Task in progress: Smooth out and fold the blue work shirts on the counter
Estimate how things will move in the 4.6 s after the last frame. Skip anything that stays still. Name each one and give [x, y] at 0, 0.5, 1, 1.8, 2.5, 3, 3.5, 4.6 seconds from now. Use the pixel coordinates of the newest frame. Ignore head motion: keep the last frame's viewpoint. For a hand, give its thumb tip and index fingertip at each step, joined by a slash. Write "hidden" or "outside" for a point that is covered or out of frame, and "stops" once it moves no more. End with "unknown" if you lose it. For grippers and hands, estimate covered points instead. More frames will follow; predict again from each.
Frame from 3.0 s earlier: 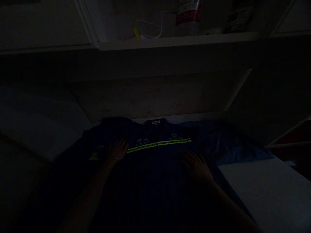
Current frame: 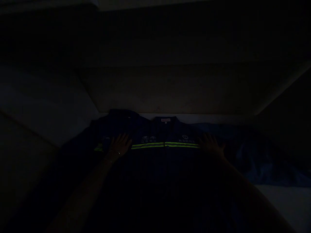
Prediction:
blue work shirt with thin stripes: [164, 176] [163, 178] [164, 179] [168, 177] [171, 177] [175, 180] [174, 178] [171, 177]
left hand: [130, 142]/[129, 136] [107, 152]/[106, 154] [114, 147]/[111, 145] [144, 144]/[143, 140] [147, 148]/[147, 142] [147, 147]/[147, 142] [148, 146]/[145, 139] [148, 146]/[145, 138]

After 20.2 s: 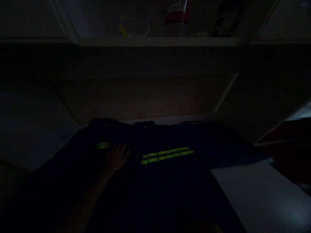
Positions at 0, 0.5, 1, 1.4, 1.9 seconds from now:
blue work shirt with wide stripes: [163, 181] [157, 181] [159, 181] [154, 179] [149, 174]
left hand: [127, 152]/[125, 144] [122, 158]/[124, 150] [125, 152]/[122, 146] [124, 152]/[123, 146] [123, 155]/[125, 149]

